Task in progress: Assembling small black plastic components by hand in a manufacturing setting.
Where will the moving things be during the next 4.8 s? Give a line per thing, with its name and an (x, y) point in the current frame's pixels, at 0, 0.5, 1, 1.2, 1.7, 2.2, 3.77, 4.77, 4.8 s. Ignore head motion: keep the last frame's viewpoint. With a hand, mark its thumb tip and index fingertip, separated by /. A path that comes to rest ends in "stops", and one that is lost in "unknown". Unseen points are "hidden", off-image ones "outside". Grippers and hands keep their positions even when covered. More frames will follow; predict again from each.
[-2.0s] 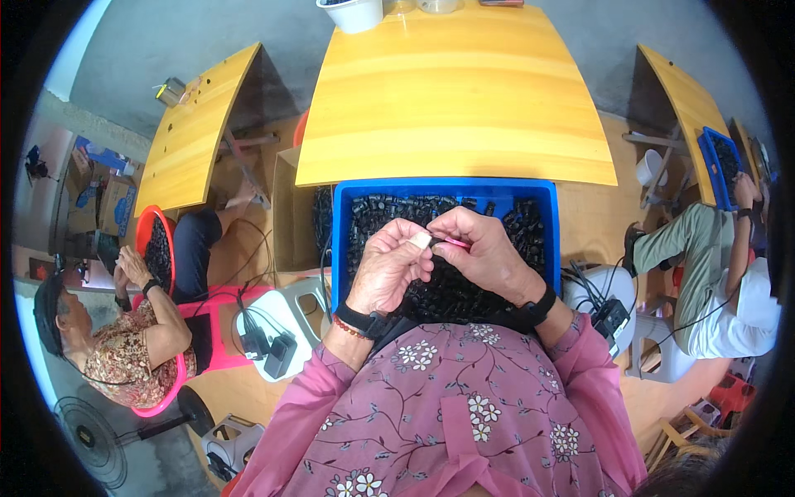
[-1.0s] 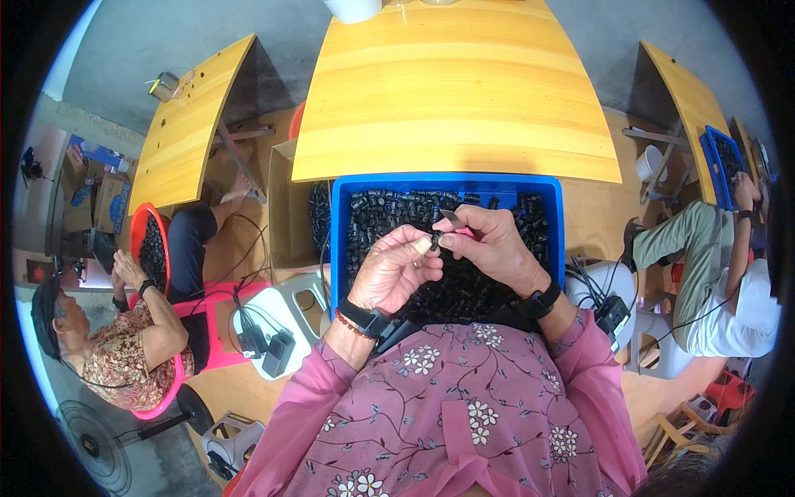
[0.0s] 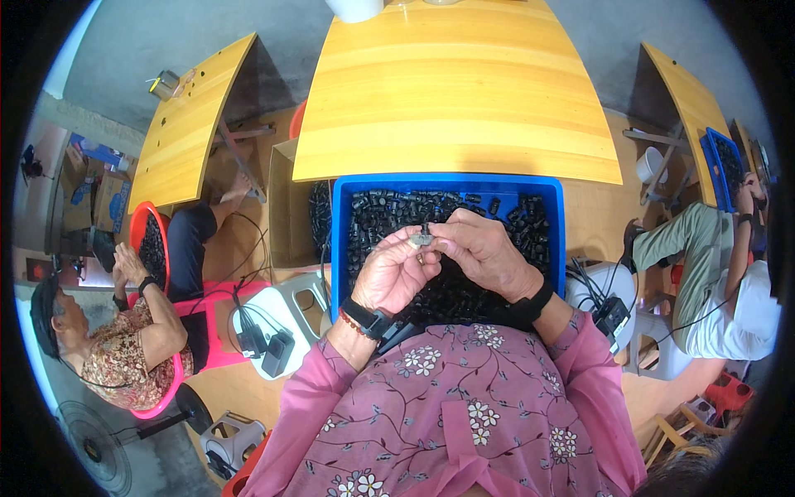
small pink-handled knife: (432, 240) (431, 242) (432, 236) (436, 235) (437, 241) (436, 239) (461, 229) (472, 205) (473, 205)
small black plastic part: (425, 230) (423, 230) (422, 229) (423, 231) (426, 233) (427, 233) (441, 242) (385, 220) (370, 218)
left hand: (415, 238)/(425, 231) (411, 237)/(422, 227) (412, 235)/(422, 229) (412, 237)/(420, 232) (414, 241)/(421, 232) (417, 241)/(424, 232) (426, 238)/(435, 240) (375, 222)/(380, 221) (358, 216)/(364, 216)
right hand: (441, 243)/(434, 228) (439, 246)/(432, 231) (439, 241)/(433, 229) (444, 238)/(438, 227) (444, 244)/(439, 233) (445, 244)/(439, 232) (448, 232)/(444, 229) (466, 214)/(463, 209) (471, 209)/(468, 202)

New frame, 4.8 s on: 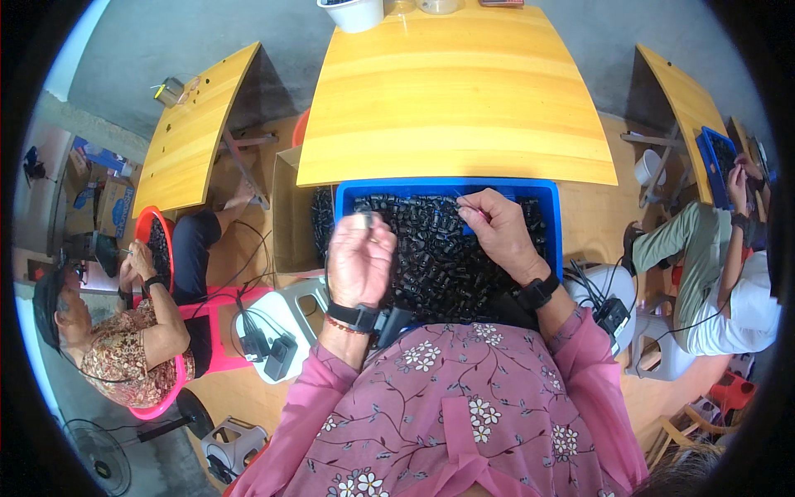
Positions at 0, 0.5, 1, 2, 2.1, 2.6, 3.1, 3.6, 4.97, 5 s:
small pink-handled knife: (467, 206) (452, 223) (464, 223) (458, 231) (458, 230) (437, 234) (432, 238) stops
small black plastic part: hidden hidden (442, 227) (439, 242) (439, 242) (428, 228) (425, 231) stops
left hand: (356, 218)/(361, 218) (287, 216)/(285, 213) (403, 218)/(414, 218) (426, 245)/(432, 235) (426, 245)/(433, 236) (414, 236)/(422, 226) (416, 237)/(417, 230) stops
right hand: (465, 210)/(463, 203) (453, 232)/(453, 217) (449, 233)/(456, 228) (447, 240)/(446, 234) (447, 238)/(446, 236) (445, 238)/(438, 225) (442, 243)/(434, 230) stops

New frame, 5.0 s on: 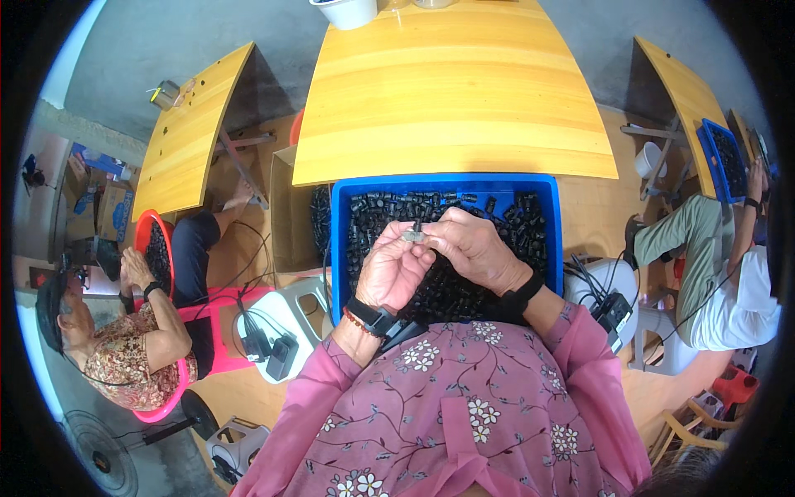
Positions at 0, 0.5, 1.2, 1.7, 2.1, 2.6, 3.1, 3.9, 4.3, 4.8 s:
small pink-handled knife: (425, 237) (440, 219) (459, 219) (464, 207) (462, 209) (448, 215) (464, 223) stops
small black plastic part: (417, 226) (420, 230) (431, 229) (412, 227) (279, 212) hidden hidden hidden hidden hidden
left hand: (408, 233)/(408, 229) (409, 231)/(412, 230) (419, 233)/(427, 232) (401, 227)/(403, 224) (272, 220)/(280, 219) (328, 214)/(340, 194) (421, 226)/(424, 224) (436, 238)/(430, 227) (428, 232)/(426, 224) (425, 234)/(437, 229)
right hand: (433, 242)/(427, 231) (443, 231)/(439, 221) (442, 228)/(438, 217) (453, 217)/(450, 210) (458, 218)/(458, 207) (452, 220)/(450, 211) (445, 238)/(443, 224) (444, 228)/(442, 218) (449, 226)/(442, 223) (449, 231)/(445, 224)

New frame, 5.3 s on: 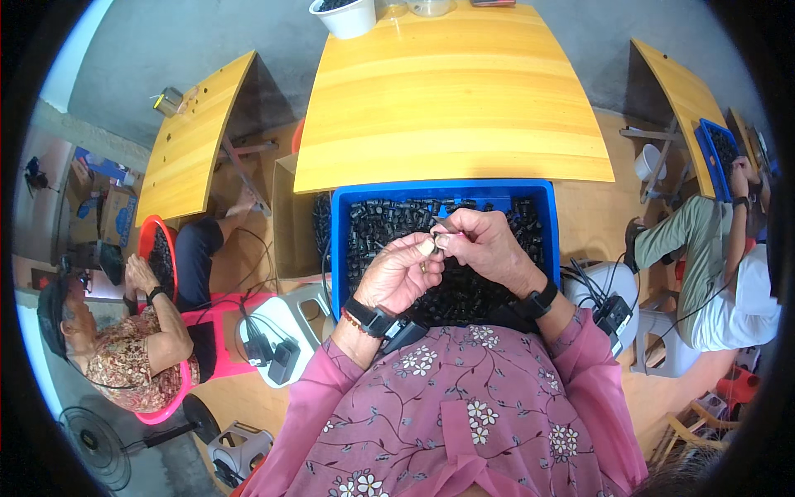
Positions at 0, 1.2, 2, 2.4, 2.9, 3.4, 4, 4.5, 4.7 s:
small pink-handled knife: (455, 231) (435, 236) (428, 243) (432, 234) (429, 239) stops
small black plastic part: (436, 244) (423, 236) (420, 233) (421, 238) (420, 235) stops
right hand: (441, 240)/(443, 239) (440, 241)/(432, 224) (435, 248)/(429, 232) stops

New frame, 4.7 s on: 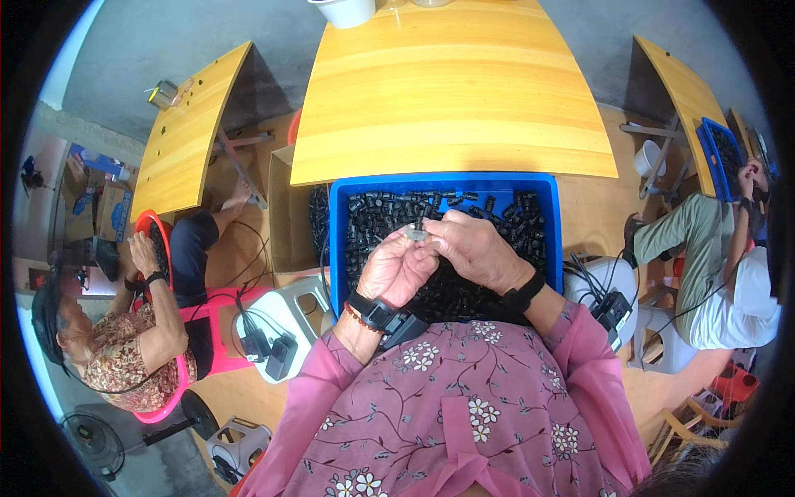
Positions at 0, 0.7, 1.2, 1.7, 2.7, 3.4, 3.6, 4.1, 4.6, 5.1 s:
small pink-handled knife: (427, 236) (427, 234) (430, 228) (460, 208) (455, 224) (456, 223) (457, 225) (459, 219) (456, 223) (444, 227)
small black plastic part: (419, 226) (419, 225) (419, 231) (316, 201) hidden hidden hidden hidden hidden hidden
left hand: (410, 232)/(421, 227) (411, 232)/(418, 228) (410, 233)/(418, 227) (308, 203)/(317, 190) (410, 222)/(417, 227) (417, 232)/(425, 229) (418, 232)/(424, 230) (420, 228)/(427, 228) (423, 236)/(429, 228) (424, 238)/(431, 233)
right hand: (438, 241)/(429, 224) (437, 239)/(429, 223) (440, 232)/(432, 218) (455, 217)/(457, 200) (444, 239)/(444, 226) (444, 232)/(441, 221) (440, 233)/(438, 222) (447, 229)/(443, 220) stops

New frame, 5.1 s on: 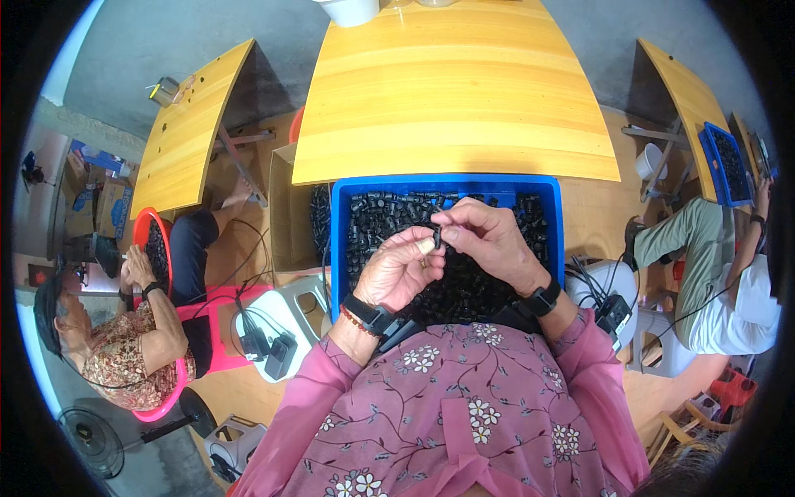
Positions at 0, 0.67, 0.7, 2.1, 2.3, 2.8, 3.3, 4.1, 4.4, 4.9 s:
small pink-handled knife: (445, 229) (433, 239) (433, 239) (429, 234) (434, 226) (429, 234) (440, 222) (480, 194) (481, 189) (454, 227)
small black plastic part: (437, 237) (425, 229) (425, 229) (420, 224) (421, 230) (420, 225) (420, 227) (402, 223) (291, 200) hidden
left hand: (424, 240)/(431, 235) (415, 239)/(418, 228) (415, 239)/(418, 229) (410, 233)/(413, 227) (411, 233)/(415, 229) (409, 232)/(413, 226) (410, 230)/(417, 228) (390, 224)/(391, 217) (286, 206)/(287, 198) (263, 212)/(268, 205)
right hand: (446, 232)/(439, 223) (442, 242)/(437, 230) (441, 242)/(437, 231) (440, 238)/(433, 224) (443, 233)/(436, 220) (439, 240)/(433, 226) (447, 229)/(443, 216) (476, 199)/(474, 193) (488, 202)/(490, 198) (454, 236)/(458, 227)

